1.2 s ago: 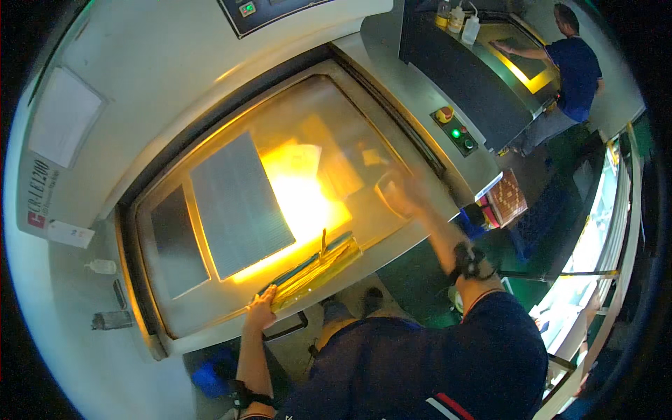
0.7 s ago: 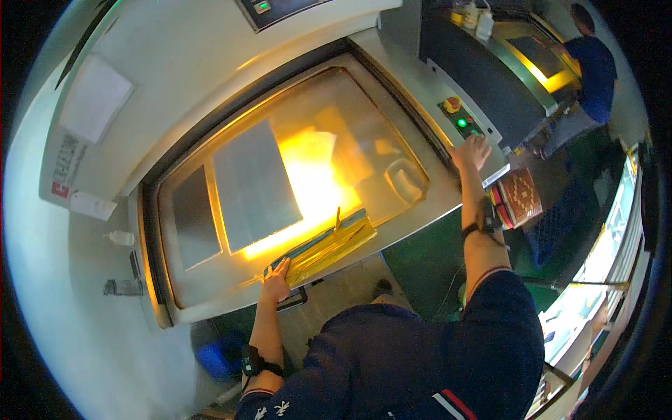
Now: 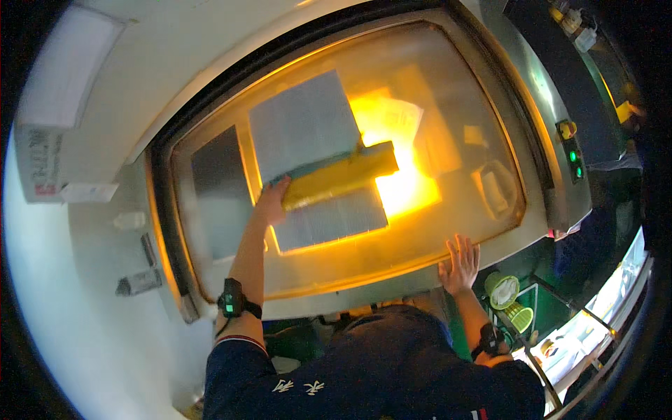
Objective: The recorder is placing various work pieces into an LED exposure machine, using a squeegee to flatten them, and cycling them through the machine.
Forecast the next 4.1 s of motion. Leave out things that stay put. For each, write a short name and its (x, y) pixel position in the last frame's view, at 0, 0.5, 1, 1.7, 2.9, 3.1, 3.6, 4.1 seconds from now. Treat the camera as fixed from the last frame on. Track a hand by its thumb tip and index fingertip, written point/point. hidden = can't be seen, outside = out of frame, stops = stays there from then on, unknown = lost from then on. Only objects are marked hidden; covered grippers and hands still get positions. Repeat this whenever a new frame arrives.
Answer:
yellow squeegee: (334, 175) (334, 74) (368, 223) (353, 249) hidden hidden hidden hidden
translucent exposure frame lid with black handle: hidden hidden hidden hidden (300, 330) (249, 387) (187, 189) (187, 189)
dark rectangular work sheet: hidden hidden hidden hidden (201, 309) (196, 292) (189, 261) (215, 234)
left hand: (281, 202)/(288, 177) (298, 106)/(298, 85) (332, 245)/(338, 223) (327, 263)/(334, 245) (247, 353)/(267, 368) (205, 380)/(225, 396) (216, 257)/(214, 227) (249, 302)/(229, 273)
right hand: (442, 262)/(451, 240) (445, 268)/(453, 247) (441, 243)/(456, 223) (435, 278)/(438, 267) (457, 298)/(457, 294) (447, 286)/(446, 283) (306, 283)/(308, 268) (280, 239)/(299, 236)

